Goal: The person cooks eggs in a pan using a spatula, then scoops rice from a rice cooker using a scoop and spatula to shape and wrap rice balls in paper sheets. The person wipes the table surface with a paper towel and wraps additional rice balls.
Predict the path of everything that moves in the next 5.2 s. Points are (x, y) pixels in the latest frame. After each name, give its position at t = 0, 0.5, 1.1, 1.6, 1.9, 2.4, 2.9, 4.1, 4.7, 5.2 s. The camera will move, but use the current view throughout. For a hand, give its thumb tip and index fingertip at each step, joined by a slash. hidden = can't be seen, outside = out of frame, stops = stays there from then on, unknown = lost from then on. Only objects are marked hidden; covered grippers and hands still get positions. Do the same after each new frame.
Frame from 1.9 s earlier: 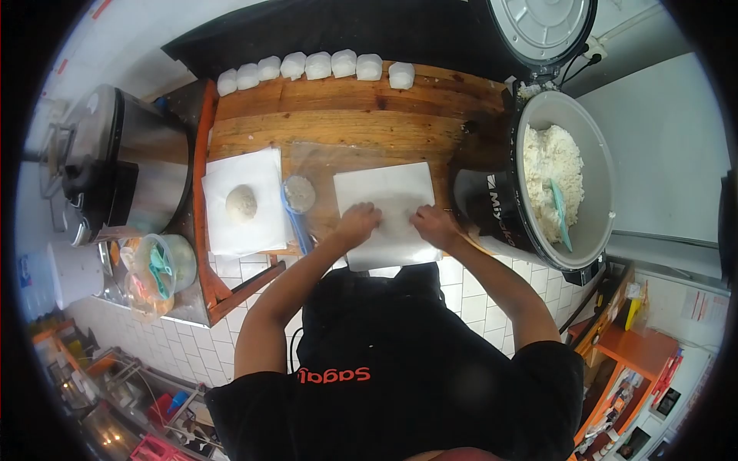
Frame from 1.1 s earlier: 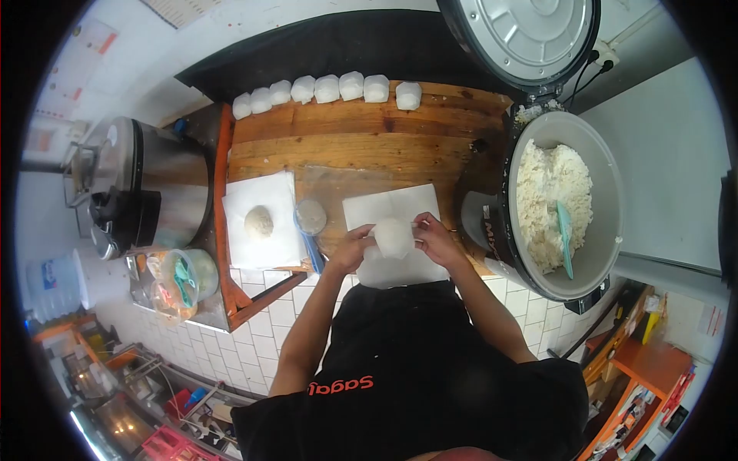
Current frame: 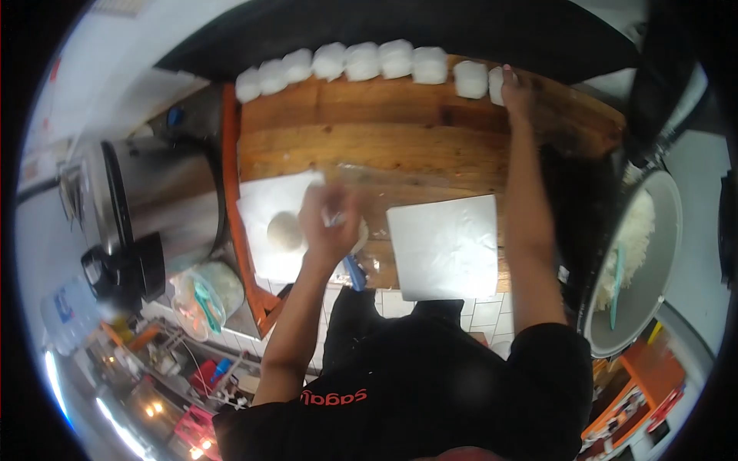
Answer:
paper-wrapped rice ball: (499, 85) (494, 74) (492, 81) (492, 81) (492, 81) (492, 81) (492, 81) (492, 78) (472, 67) (473, 71)
paper-wrapped rice ball: (430, 66) (430, 66) (430, 66) (430, 66) (430, 66) (430, 66) (430, 66) (415, 60) stops
paper-wrapped rice ball: (395, 59) (395, 59) (395, 59) (395, 59) (395, 59) (395, 59) (389, 55) (376, 57) (381, 62) (381, 62)
left hand: (364, 197)/(348, 188) (293, 285)/(293, 272) (263, 184)/(254, 174) (274, 88)/(259, 67) (299, 80)/(297, 59) (322, 77)/(322, 56) (345, 76)/(345, 39) (414, 73)/(419, 46) (387, 91)/(376, 59) (303, 291)/(300, 276)
right hand: (509, 69)/(530, 82) (460, 66)/(494, 67) (358, 92)/(374, 64) (304, 75)/(308, 50) (311, 67)/(319, 45) (343, 73)/(352, 46) (374, 64)/(391, 43) (479, 68)/(499, 61) (473, 78)/(488, 72) (353, 272)/(365, 266)

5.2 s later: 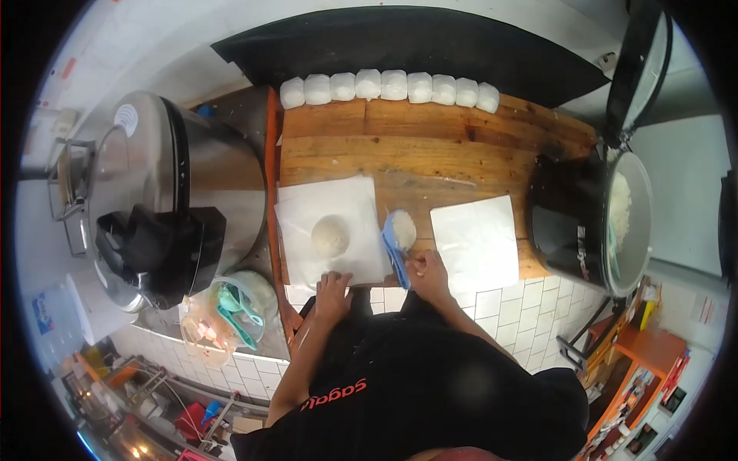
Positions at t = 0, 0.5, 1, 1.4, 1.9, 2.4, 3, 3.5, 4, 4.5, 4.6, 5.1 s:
white paper towel: hidden hidden hidden hidden hidden hidden hidden hidden (382, 446) (417, 365) (461, 308) (513, 142)
brown cardboard box: hidden hidden outside outside outside (376, 458) (376, 453) (385, 449) (365, 456) hidden hidden hidden
left hand: (351, 294)/(350, 277) (343, 287)/(345, 280) (347, 313)/(343, 306) (377, 390)/(378, 390) (408, 434)/(413, 433) (380, 458)/outside (375, 460)/(378, 456) outside/(373, 460) (383, 446)/(385, 448) (413, 388)/(407, 382) (418, 368)/(411, 361) (390, 389)/(384, 390)
right hand: (410, 265)/(420, 258) (391, 282)/(401, 277) (370, 325)/(374, 313) (375, 364)/(376, 355) (381, 406)/(376, 402) (420, 387)/(421, 384) (398, 386)/(401, 385) (407, 382)/(409, 380) (392, 398)/(393, 396) (420, 364)/(420, 352) (461, 312)/(467, 302) (496, 141)/(509, 134)

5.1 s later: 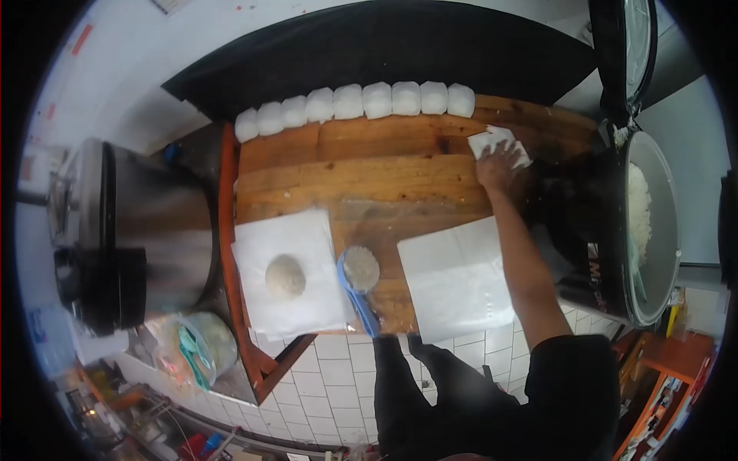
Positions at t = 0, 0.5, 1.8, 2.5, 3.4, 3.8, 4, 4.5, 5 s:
white paper towel: (498, 148) (335, 157) (508, 107) (320, 150) (257, 153) (401, 144) (484, 131) (513, 143) (459, 145)
left hand: (377, 437)/(372, 437) (346, 376)/(344, 375) (363, 361)/(364, 364) (358, 360)/(360, 362) (347, 358)/(353, 360) (347, 350)/(352, 353) (351, 348)/(355, 351) (341, 347)/(343, 350) (337, 350)/(340, 351)
right hand: (477, 150)/(493, 139) (340, 171)/(340, 163) (499, 108)/(511, 96) (315, 160)/(327, 128) (252, 177)/(242, 168) (403, 171)/(388, 159) (471, 144)/(470, 126) (490, 159)/(491, 141) (474, 142)/(472, 128)

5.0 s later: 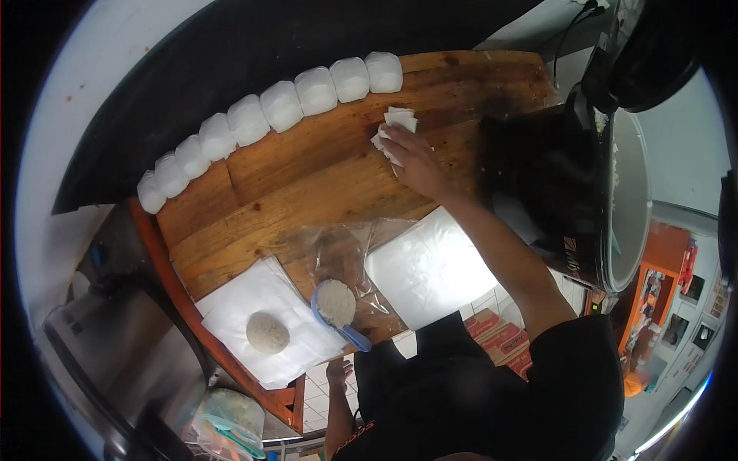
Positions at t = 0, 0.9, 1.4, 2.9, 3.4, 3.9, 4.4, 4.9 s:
white paper towel: (395, 134) (470, 74) (470, 73) (444, 104) (534, 297) (604, 245) (595, 243) (579, 255)
black Miyako rice cooker: (565, 190) (565, 190) (565, 190) (565, 190) (565, 190) (575, 177) (572, 178) (561, 178)
left hand: (338, 355)/(340, 354) (340, 365)/(344, 366) (340, 373)/(342, 374) (396, 375)/(390, 373) (623, 220)/(593, 163) (647, 174)/(603, 148) (641, 153)/(575, 131) (622, 130)/(557, 112)
right hand: (413, 127)/(407, 110) (471, 69)/(476, 66) (463, 66)/(468, 57) (445, 92)/(452, 81) (533, 294)/(529, 288) (599, 245)/(611, 211) (589, 255)/(601, 220) (571, 265)/(589, 234)

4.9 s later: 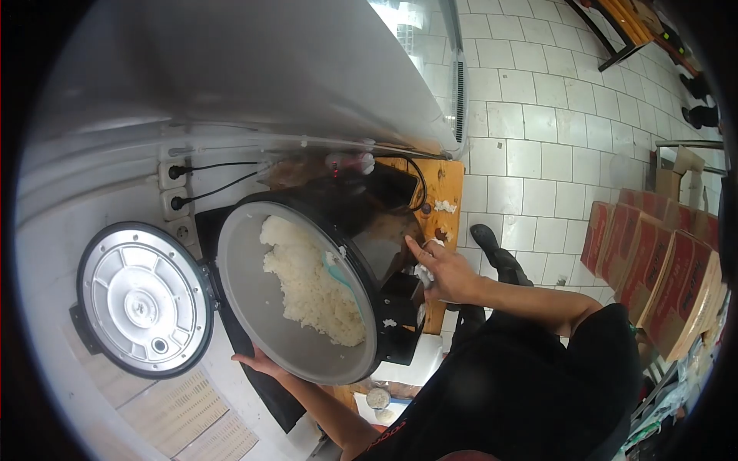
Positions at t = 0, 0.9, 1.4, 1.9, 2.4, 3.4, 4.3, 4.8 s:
white paper towel: (424, 272) (462, 285) (303, 327) (370, 303) (412, 310) (415, 278) stops
black Miyako rice cooker: (317, 286) (313, 235) stops
blue rice scoop: (379, 398) (379, 398) (379, 398) (379, 398) (379, 398) (369, 396) (371, 429) (362, 419)
clear plastic sheet: (358, 377) (358, 377) (358, 377) (358, 377) (358, 377) (358, 377) (363, 399) (327, 412)
stack of white wrapping paper: (413, 364) (413, 364) (413, 364) (413, 364) (388, 348) stops
left hand: (232, 356)/(255, 321) (371, 360)/(376, 352) (393, 402)/(395, 398) (376, 406)/(377, 401) (378, 396)/(375, 385) (382, 400)/(381, 406) (381, 435)/(385, 434) (372, 430)/(375, 428)
right hand: (421, 298)/(411, 236) (428, 308)/(423, 289) (308, 344)/(295, 337) (363, 310)/(356, 300) (402, 310)/(396, 304) (403, 281)/(392, 258) (364, 397)/(346, 389) (318, 393)/(316, 390)

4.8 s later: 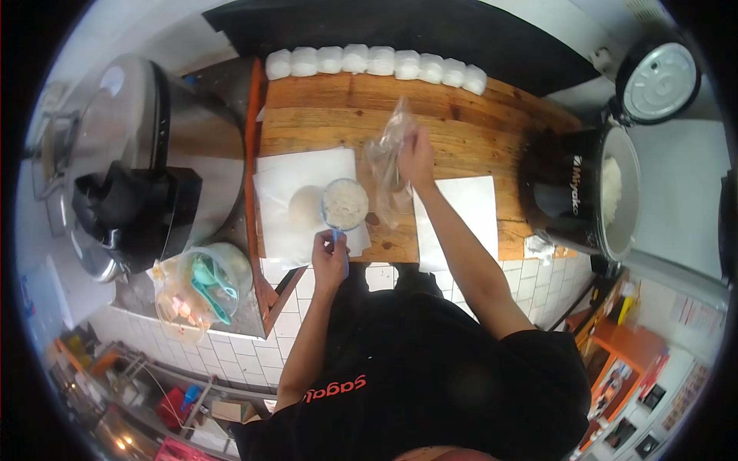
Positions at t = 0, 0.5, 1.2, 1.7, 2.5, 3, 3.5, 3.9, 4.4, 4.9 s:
blue rice scoop: (344, 207) (389, 193) (435, 206) (387, 234) (338, 220) (420, 200) (384, 235) (331, 261) (321, 248) (343, 219)
clear plastic sheet: (390, 159) (480, 313) (597, 249) (562, 263) stops
stack of white wrapping paper: (458, 224) (458, 224) (458, 224) (458, 224) (458, 224) (446, 210) stops
left hand: (343, 236)/(337, 236) (390, 222)/(382, 220) (439, 234)/(433, 231) (401, 259)/(399, 259) (347, 250)/(341, 254) (417, 234)/(412, 233) (394, 263)/(387, 265) (347, 284)/(343, 285) (331, 277)/(323, 278) (347, 250)/(342, 252)
right hand: (412, 138)/(411, 133) (473, 307)/(479, 294) (578, 245)/(579, 244) (518, 263)/(515, 266) (473, 269)/(476, 268) (466, 232)/(494, 219) (435, 224)/(450, 188) (373, 212)/(374, 174) (359, 222)/(356, 179) (417, 242)/(419, 238)

